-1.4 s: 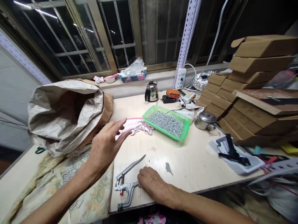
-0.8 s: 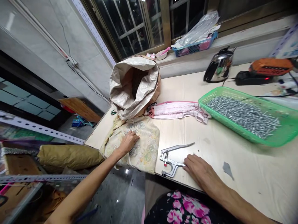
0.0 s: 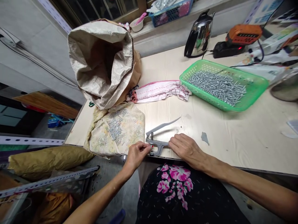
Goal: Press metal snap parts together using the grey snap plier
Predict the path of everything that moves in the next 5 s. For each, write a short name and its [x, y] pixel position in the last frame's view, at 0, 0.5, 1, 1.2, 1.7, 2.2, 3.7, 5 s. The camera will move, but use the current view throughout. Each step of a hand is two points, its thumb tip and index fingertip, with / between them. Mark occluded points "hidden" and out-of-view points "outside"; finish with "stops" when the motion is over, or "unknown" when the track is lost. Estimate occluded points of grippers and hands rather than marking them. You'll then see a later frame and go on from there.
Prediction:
grey snap plier: [158, 142] [159, 140] [159, 140] [159, 140] [159, 140] [159, 140] [161, 136] [159, 136]
left hand: [151, 146]/[151, 149] [152, 146]/[151, 149] [152, 147]/[150, 150] [153, 148]/[150, 151] [153, 148]/[150, 151] [153, 148]/[150, 152] [163, 134]/[160, 124] [144, 94]/[145, 95]
right hand: [172, 143]/[173, 150] [173, 140]/[174, 147] [173, 140]/[173, 145] [173, 141]/[173, 146] [172, 141]/[174, 146] [173, 148]/[167, 124] [176, 141]/[173, 126] [173, 139]/[173, 142]

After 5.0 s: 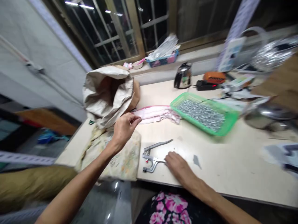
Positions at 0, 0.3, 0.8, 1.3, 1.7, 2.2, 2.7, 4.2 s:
small metal snap pin: hidden hidden hidden [125, 151] [123, 152] [123, 155] [138, 162] [146, 166]
left hand: [140, 119]/[140, 120] [113, 149]/[114, 150] [115, 151]/[116, 153] [125, 149]/[125, 152] [126, 154]/[125, 153] [123, 153]/[122, 153] [140, 163]/[139, 162] [151, 167]/[145, 168]
right hand: [166, 162]/[166, 166] [165, 163]/[166, 167] [164, 164]/[166, 167] [127, 151]/[125, 147] [125, 152]/[122, 154] [123, 149]/[123, 152] [161, 165]/[162, 164] [166, 163]/[165, 168]

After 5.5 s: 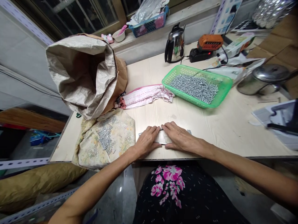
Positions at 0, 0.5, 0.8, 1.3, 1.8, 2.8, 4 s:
grey snap plier: [158, 138] [158, 134] [148, 136] stops
left hand: [162, 145]/[162, 130] [162, 135]/[160, 134] [141, 131]/[140, 130] [143, 144]/[139, 149] [141, 140]/[138, 144] [144, 141]/[143, 146] [137, 130]/[137, 133]
right hand: [166, 145]/[161, 132] [164, 132]/[163, 135] [165, 137]/[160, 128] [162, 135]/[161, 137] [162, 134]/[161, 137] [158, 116]/[156, 118] [159, 117]/[158, 120]

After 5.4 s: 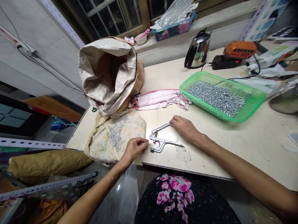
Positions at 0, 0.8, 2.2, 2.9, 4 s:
grey snap plier: [161, 140] [161, 139] [161, 140] [161, 140] [168, 136]
small metal snap pin: [149, 142] [154, 145] [154, 147] [153, 148] hidden
left hand: [148, 142]/[148, 143] [157, 144]/[152, 146] [156, 146]/[153, 149] [154, 147]/[151, 150] [176, 140]/[174, 131]
right hand: [172, 124]/[171, 125] [174, 142]/[173, 146] [172, 144]/[173, 144] [173, 144]/[172, 132] [177, 139]/[174, 128]

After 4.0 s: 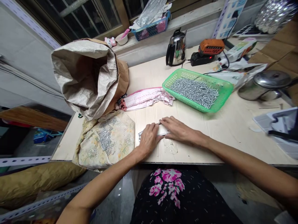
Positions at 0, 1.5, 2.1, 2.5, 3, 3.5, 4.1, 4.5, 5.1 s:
grey snap plier: [156, 133] [150, 140] [150, 142] [149, 143] [149, 143] [148, 142] [149, 143] [149, 144] [156, 140]
small metal snap pin: hidden hidden hidden hidden [138, 148] [143, 149] [143, 150] [143, 151] hidden
left hand: [163, 136]/[161, 128] [145, 136]/[143, 142] [118, 124]/[120, 125] [113, 148]/[113, 151] [136, 148]/[137, 149] [141, 149]/[142, 152] [143, 150]/[141, 156] [144, 149]/[140, 158] [160, 146]/[160, 131]
right hand: [165, 135]/[161, 125] [160, 141]/[161, 143] [162, 141]/[163, 146] [161, 143]/[162, 146] [161, 143]/[162, 146] [161, 142]/[163, 147] [159, 150]/[155, 131] [162, 146]/[156, 128] [163, 145]/[157, 129]

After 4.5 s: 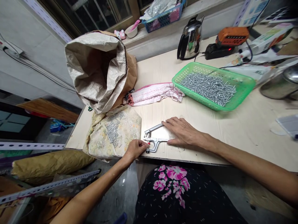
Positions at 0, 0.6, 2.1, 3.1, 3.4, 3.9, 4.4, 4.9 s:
grey snap plier: [155, 139] [163, 136] [155, 139] stops
small metal snap pin: hidden hidden hidden hidden hidden [133, 143] [148, 145] [150, 146]
left hand: [150, 144]/[145, 152] [166, 142]/[167, 127] [150, 142]/[145, 145] [119, 124]/[121, 126] [118, 144]/[118, 145] [132, 144]/[134, 144] [148, 145]/[147, 148] [151, 145]/[147, 150]
right hand: [168, 142]/[162, 124] [169, 142]/[164, 125] [167, 146]/[169, 142] [167, 141]/[169, 143] [167, 142]/[170, 144] [168, 141]/[170, 145] [170, 139]/[171, 145] [167, 142]/[170, 142]

